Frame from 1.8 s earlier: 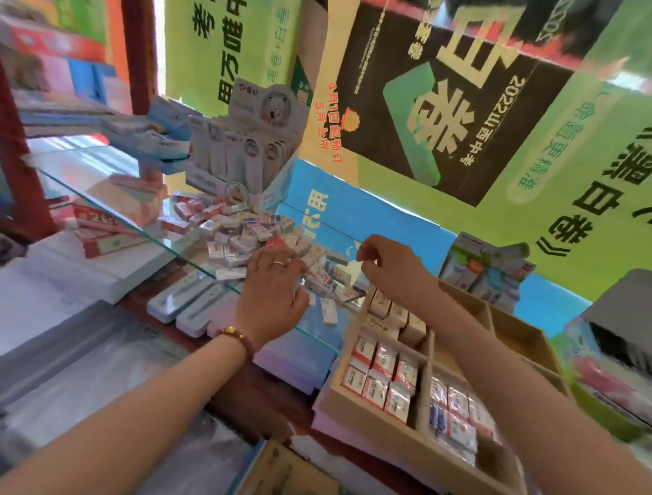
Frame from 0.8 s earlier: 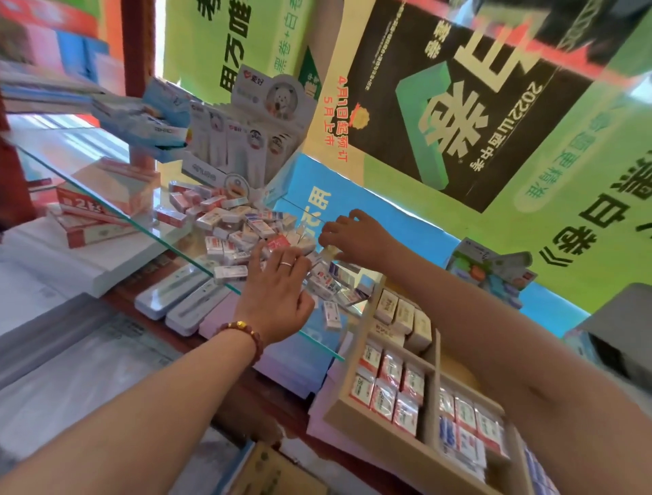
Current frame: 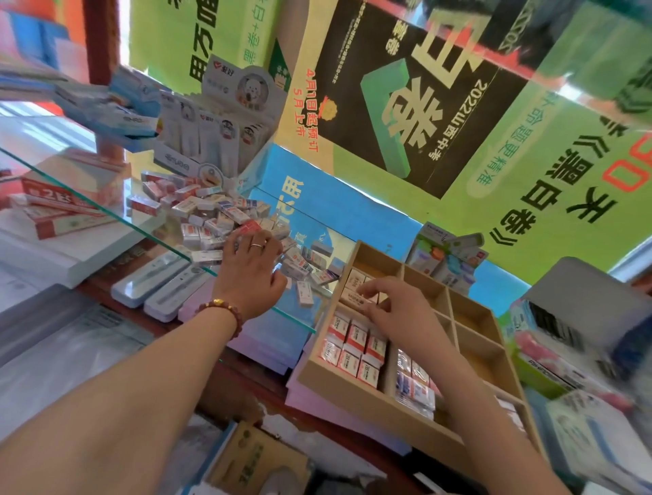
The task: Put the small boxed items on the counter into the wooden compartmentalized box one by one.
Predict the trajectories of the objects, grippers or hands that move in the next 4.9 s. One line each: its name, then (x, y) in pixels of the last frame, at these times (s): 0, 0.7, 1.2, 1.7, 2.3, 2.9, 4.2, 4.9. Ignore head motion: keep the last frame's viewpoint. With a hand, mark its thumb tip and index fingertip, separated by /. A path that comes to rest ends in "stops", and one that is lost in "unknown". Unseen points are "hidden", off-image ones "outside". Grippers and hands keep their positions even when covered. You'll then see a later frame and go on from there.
white boxed eraser: hidden hidden hidden hidden (399, 299) (386, 312) (383, 286) (433, 319)
left hand: (276, 272)/(273, 255) (277, 271)/(275, 257) (285, 262)/(287, 258) (275, 277)/(287, 270) (393, 284)/(389, 286) (351, 288)/(373, 293) (345, 327)/(352, 314) (345, 324)/(347, 311)
right hand: (361, 300)/(354, 285) (423, 294)/(400, 282) (410, 292)/(382, 291) (405, 292)/(381, 292) (388, 306)/(400, 288) (380, 313)/(384, 309) (380, 280)/(373, 271) (426, 320)/(432, 321)

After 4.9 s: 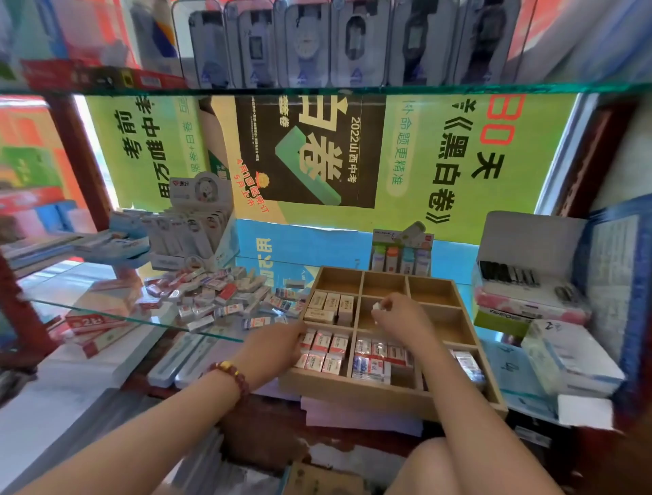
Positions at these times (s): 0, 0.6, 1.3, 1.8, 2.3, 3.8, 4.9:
white boxed eraser: (377, 306) (365, 321) (365, 316) (361, 314) (356, 312) stops
white boxed eraser: hidden hidden hidden hidden hidden (301, 285) (315, 282)
left hand: (302, 334)/(307, 325) (294, 338)/(301, 333) (299, 341)/(307, 337) (236, 308)/(241, 298) (224, 314)/(253, 283) (247, 305)/(267, 294) (309, 268)/(311, 274)
right hand: (374, 310)/(380, 309) (368, 314)/(371, 317) (365, 320)/(371, 313) (297, 305)/(289, 303) (281, 311)/(273, 314) (298, 300)/(288, 270) (333, 260)/(342, 284)

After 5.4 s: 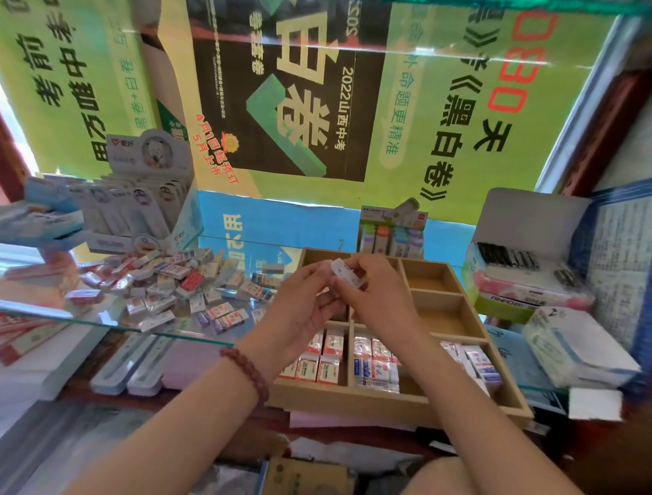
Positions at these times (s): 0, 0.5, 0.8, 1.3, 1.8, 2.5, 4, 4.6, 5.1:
white boxed eraser: (345, 272) (331, 284) (370, 269) (360, 295) stops
left hand: (331, 266)/(345, 263) (339, 279)/(330, 259) (320, 276)/(315, 259) (301, 291)/(298, 270) (265, 288)/(269, 277) (206, 314)/(215, 300) (192, 326)/(179, 288) (206, 304)/(193, 263) (184, 313)/(201, 296)
right hand: (330, 272)/(337, 264) (326, 303)/(316, 261) (356, 279)/(372, 252) (355, 310)/(356, 263) (365, 313)/(359, 262) (256, 308)/(240, 310) (237, 310)/(226, 312) (201, 306)/(189, 273) (216, 302)/(217, 287)

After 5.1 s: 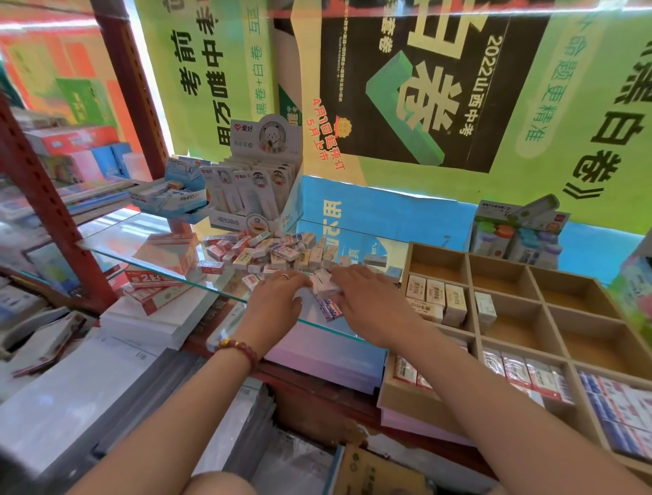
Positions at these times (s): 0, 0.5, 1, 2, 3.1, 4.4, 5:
white boxed eraser: (323, 283) (332, 316) (341, 322) (337, 327) (507, 327) (501, 325) hidden
white boxed eraser: hidden hidden hidden hidden (457, 264) (536, 309) (504, 316)
left hand: (295, 295)/(311, 281) (298, 292)/(322, 265) (300, 288)/(336, 259) (309, 280)/(318, 244) (460, 257)/(467, 260) (486, 312)/(462, 264) (470, 313)/(462, 260)
right hand: (332, 290)/(330, 274) (334, 315)/(330, 299) (340, 319)/(333, 307) (338, 326)/(331, 304) (512, 325)/(497, 310) (515, 328)/(528, 290) (510, 322)/(510, 278)

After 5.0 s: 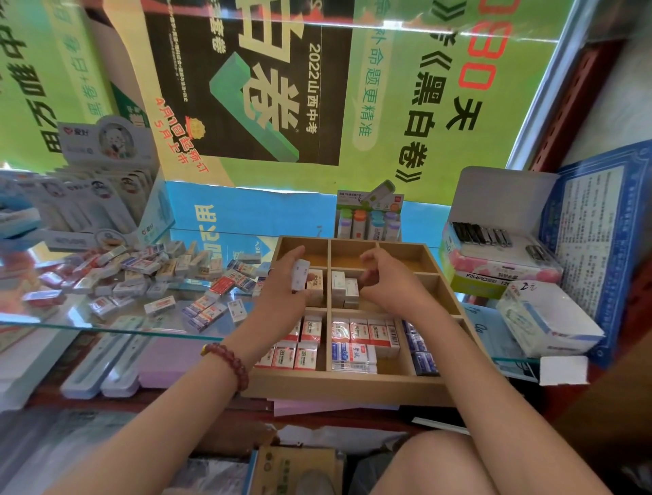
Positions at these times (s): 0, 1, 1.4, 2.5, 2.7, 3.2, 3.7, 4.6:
white boxed eraser: (300, 275) (347, 263) (368, 275) (354, 281) stops
left hand: (317, 290)/(307, 244) (338, 273)/(354, 267) (319, 282)/(334, 276) (201, 289)/(225, 282) (158, 300)/(178, 288) (130, 323)/(102, 298) (131, 313)/(103, 284) (127, 294)/(133, 281)
right hand: (356, 291)/(353, 254) (335, 268)/(337, 275) (358, 280)/(360, 272) (347, 295)/(349, 240) (322, 290)/(315, 227) (193, 286)/(184, 275) (186, 274)/(177, 256) (179, 284)/(166, 257)

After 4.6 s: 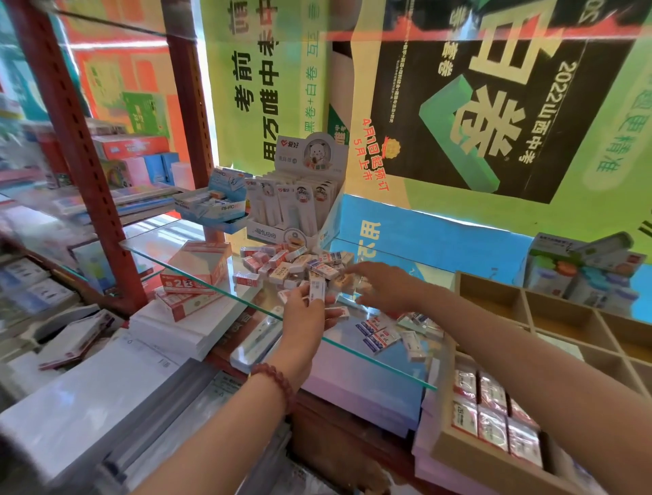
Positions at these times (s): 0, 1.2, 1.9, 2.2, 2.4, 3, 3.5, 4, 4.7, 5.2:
white boxed eraser: (317, 289) (305, 298) (290, 298) (295, 298) (297, 299) (329, 284) (528, 313) (536, 324) hidden hidden
white boxed eraser: hidden (352, 287) (312, 299) (319, 295) (324, 293) (341, 284) (546, 331) (554, 349) (565, 373) (628, 370)
white boxed eraser: hidden hidden hidden hidden hidden (381, 276) (629, 316) (627, 331) hidden hidden
left hand: (317, 295)/(323, 285) (309, 306)/(308, 291) (323, 302)/(324, 297) (309, 298)/(309, 291) (311, 298)/(311, 291) (335, 292)/(346, 285) (554, 339)/(557, 310) (559, 339)/(574, 332) (601, 349)/(594, 362) (628, 357)/(609, 354)
right hand: (355, 297)/(345, 267) (345, 290)/(352, 273) (317, 319)/(312, 280) (346, 294)/(325, 277) (336, 296)/(344, 293) (370, 293)/(368, 248) (594, 336)/(629, 272) (605, 363)/(612, 296) (563, 377)/(534, 339) (626, 371)/(593, 338)

